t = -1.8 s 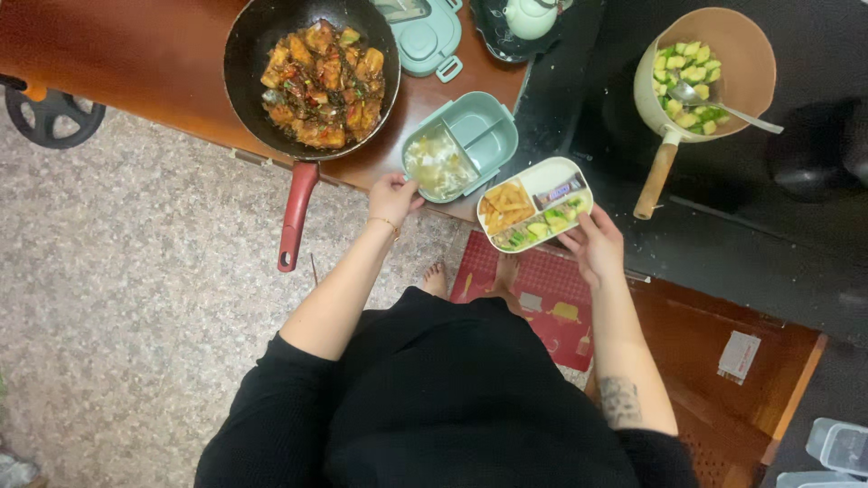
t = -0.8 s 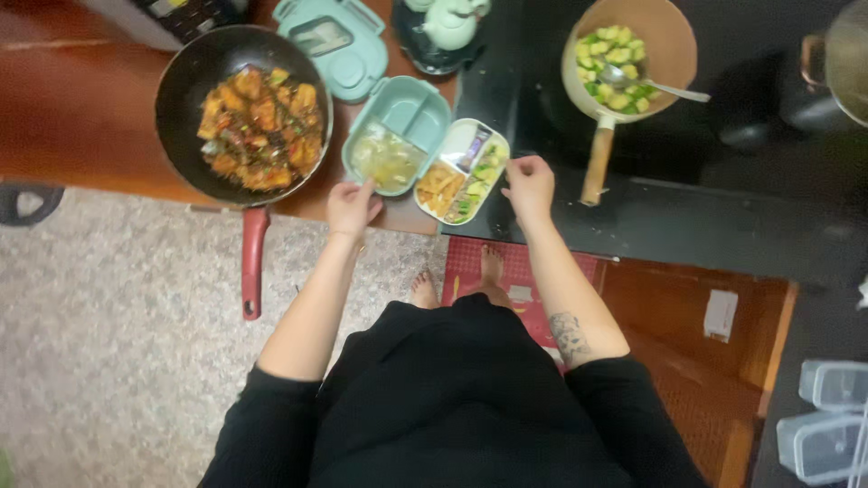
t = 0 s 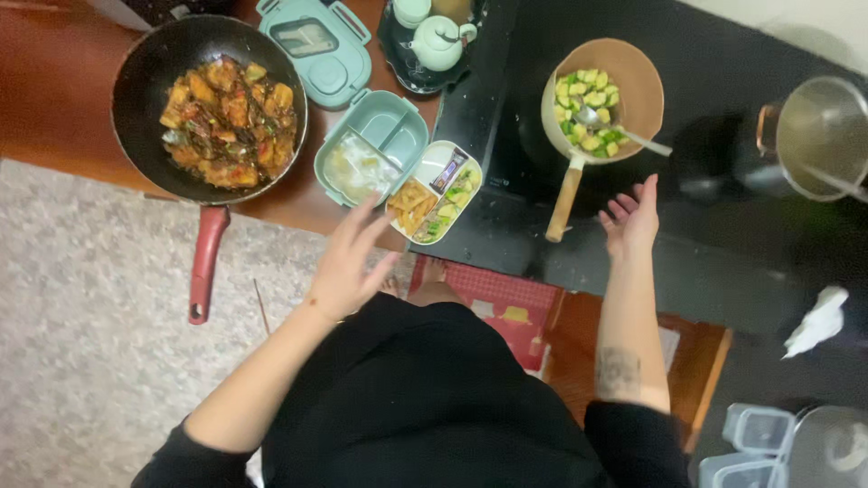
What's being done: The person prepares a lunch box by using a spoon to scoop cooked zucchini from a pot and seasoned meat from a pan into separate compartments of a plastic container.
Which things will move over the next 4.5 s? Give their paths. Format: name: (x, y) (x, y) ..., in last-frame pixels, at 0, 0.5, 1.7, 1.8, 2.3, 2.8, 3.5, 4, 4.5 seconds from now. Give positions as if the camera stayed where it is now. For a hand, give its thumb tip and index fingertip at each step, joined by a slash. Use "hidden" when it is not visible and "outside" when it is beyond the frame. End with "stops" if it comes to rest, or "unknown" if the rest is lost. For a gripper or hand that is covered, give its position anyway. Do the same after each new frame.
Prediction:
metal spoon: (620, 130) (619, 109) (252, 88) (196, 85) (255, 60) (271, 54) (286, 68) (325, 44) (430, 140)
black frying pan with red handle: (210, 110) (210, 110) (238, 117) stops
round piece of seasoned meat: hidden hidden hidden hidden (192, 70) (192, 70) (215, 68) (251, 37) (393, 121)
left hand: (399, 252)/(396, 211) (267, 260)/(248, 237) (188, 256)/(191, 251) (186, 255)/(189, 252) (188, 254)/(191, 253) (184, 253)/(188, 253) stops
right hand: (654, 175)/(636, 185) (641, 123)/(630, 107) unknown

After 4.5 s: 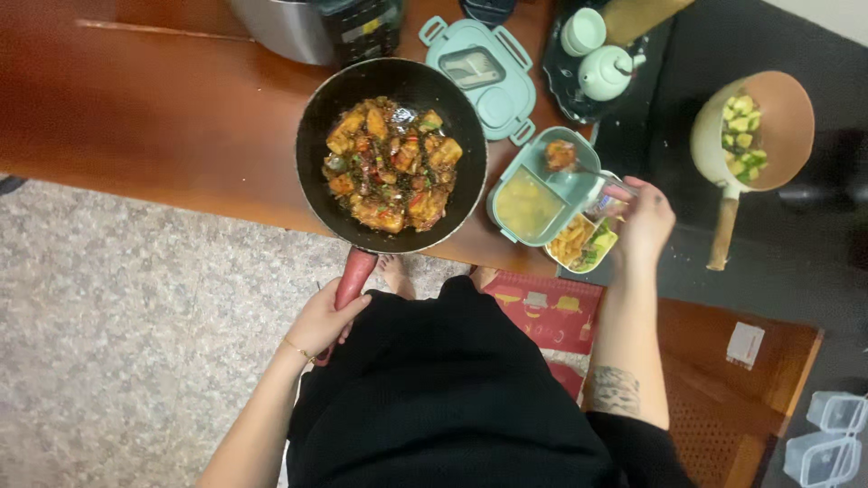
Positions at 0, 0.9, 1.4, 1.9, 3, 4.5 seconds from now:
metal spoon: (594, 172) (577, 153) (583, 147) (507, 137) (424, 112) (575, 74)
round piece of seasoned meat: (560, 155) (547, 151) (540, 157) stops
right hand: (641, 186)/(629, 181) (602, 149)/(592, 150) (610, 149)/(606, 148) (569, 123)/(547, 129) (462, 79)/(449, 91) (663, 62)/(632, 71)

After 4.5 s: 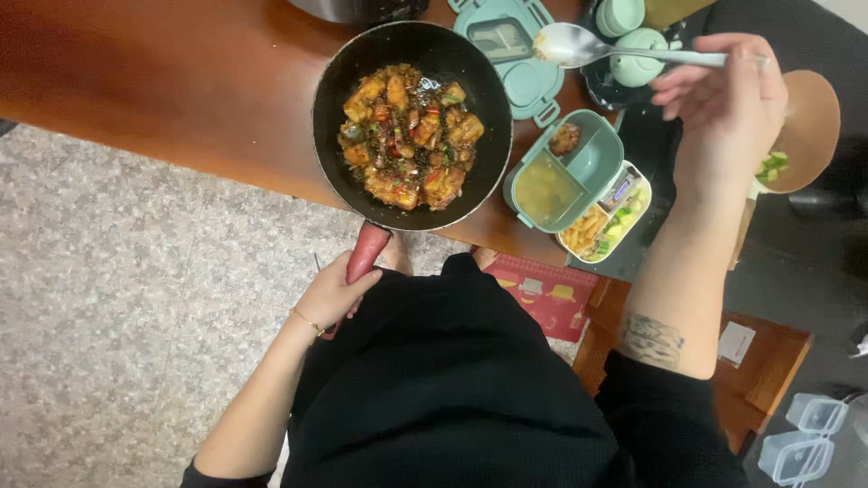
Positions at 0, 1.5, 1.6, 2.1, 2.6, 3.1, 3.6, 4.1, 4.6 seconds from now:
metal spoon: (631, 52) (423, 141) (421, 142) (429, 145) (422, 146) (453, 123) (603, 138) (612, 152) (627, 141)
right hand: (732, 44)/(694, 53) (461, 118)/(445, 127) (461, 116)/(445, 126) (470, 109)/(453, 120) (467, 120)/(451, 126) (509, 102)/(489, 106) (672, 136)/(652, 137) (667, 157)/(649, 153) (673, 146)/(655, 140)

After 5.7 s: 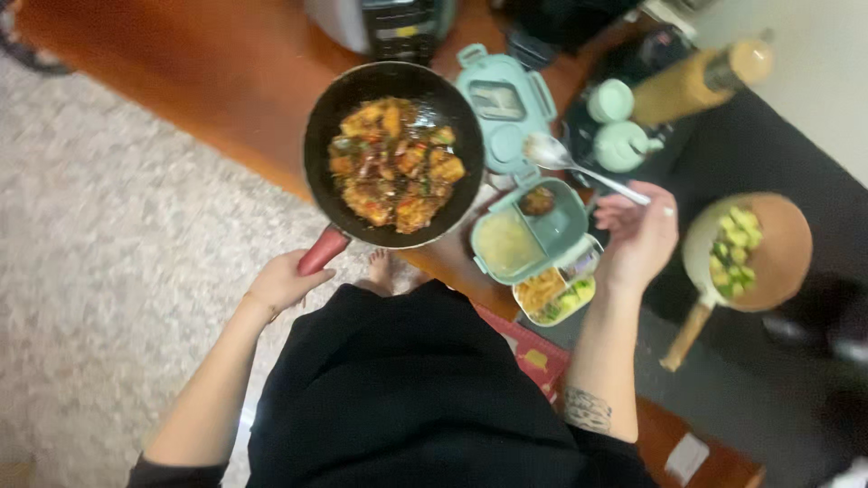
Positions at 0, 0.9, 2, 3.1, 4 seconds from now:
metal spoon: (585, 171) (390, 83) (334, 88) (443, 123) (451, 131)
left hand: (337, 278)/(321, 272) (295, 257)/(287, 243) (293, 258)/(286, 241) (297, 258)/(289, 239) (301, 260)/(291, 243)
right hand: (668, 199)/(640, 187) (412, 78)/(401, 83) (364, 73)/(351, 78) (464, 103)/(456, 115) (477, 95)/(466, 109)

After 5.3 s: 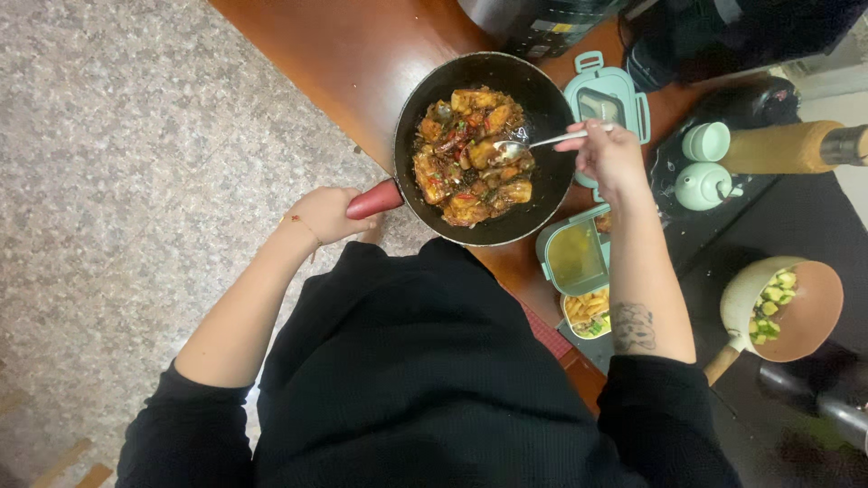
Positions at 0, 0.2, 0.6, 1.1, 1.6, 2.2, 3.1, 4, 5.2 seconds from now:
metal spoon: (540, 142) (539, 144) (540, 143) (602, 142) (681, 271) (635, 276) (634, 279) (629, 281) (595, 202)
oblong piece of seasoned meat: (487, 155) (498, 159) (497, 158) (554, 142) (657, 237) (628, 247) (621, 246) stops
right hand: (587, 122)/(568, 127) (575, 124)/(557, 130) (577, 127)/(558, 133) (661, 133)/(640, 134) (721, 314)/(710, 299) (632, 298)/(635, 285) (626, 308)/(628, 294) (619, 309)/(623, 294) (640, 226)/(625, 218)

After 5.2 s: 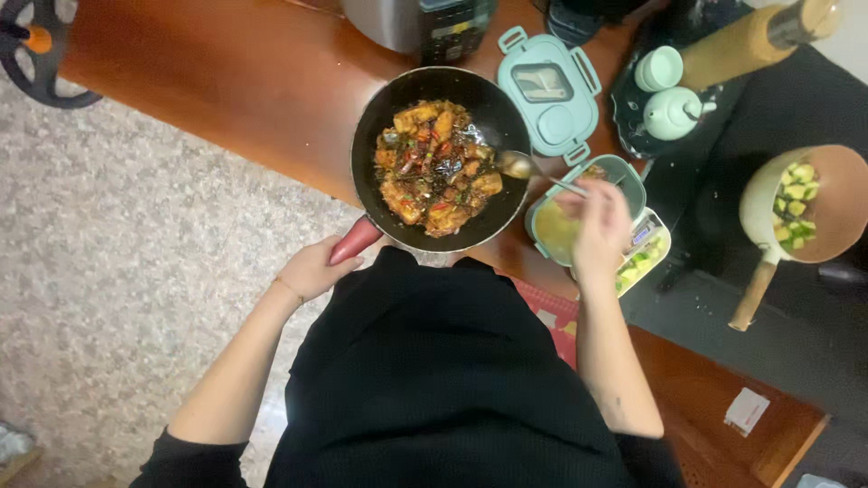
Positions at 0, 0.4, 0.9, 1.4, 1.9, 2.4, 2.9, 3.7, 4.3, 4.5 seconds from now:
metal spoon: (549, 178) (520, 128) (511, 136) (542, 130) (665, 205) (646, 235) (632, 233) (626, 235) (631, 212) (581, 189)
left hand: (360, 259)/(348, 250) (362, 262)/(349, 251) (363, 263)/(348, 255) (366, 262)/(351, 252) (359, 260)/(348, 256) (356, 260)/(347, 258) (358, 259)/(348, 257) (357, 258)/(347, 256) (370, 262)/(359, 268) (376, 260)/(365, 270)
right hand: (598, 187)/(583, 183) (545, 112)/(536, 119) (548, 110)/(533, 119) (593, 118)/(575, 119) (715, 240)/(702, 228) (650, 260)/(645, 248) (626, 261)/(626, 247) (622, 258)/(619, 249) (655, 247)/(644, 226) (651, 211)/(627, 202)

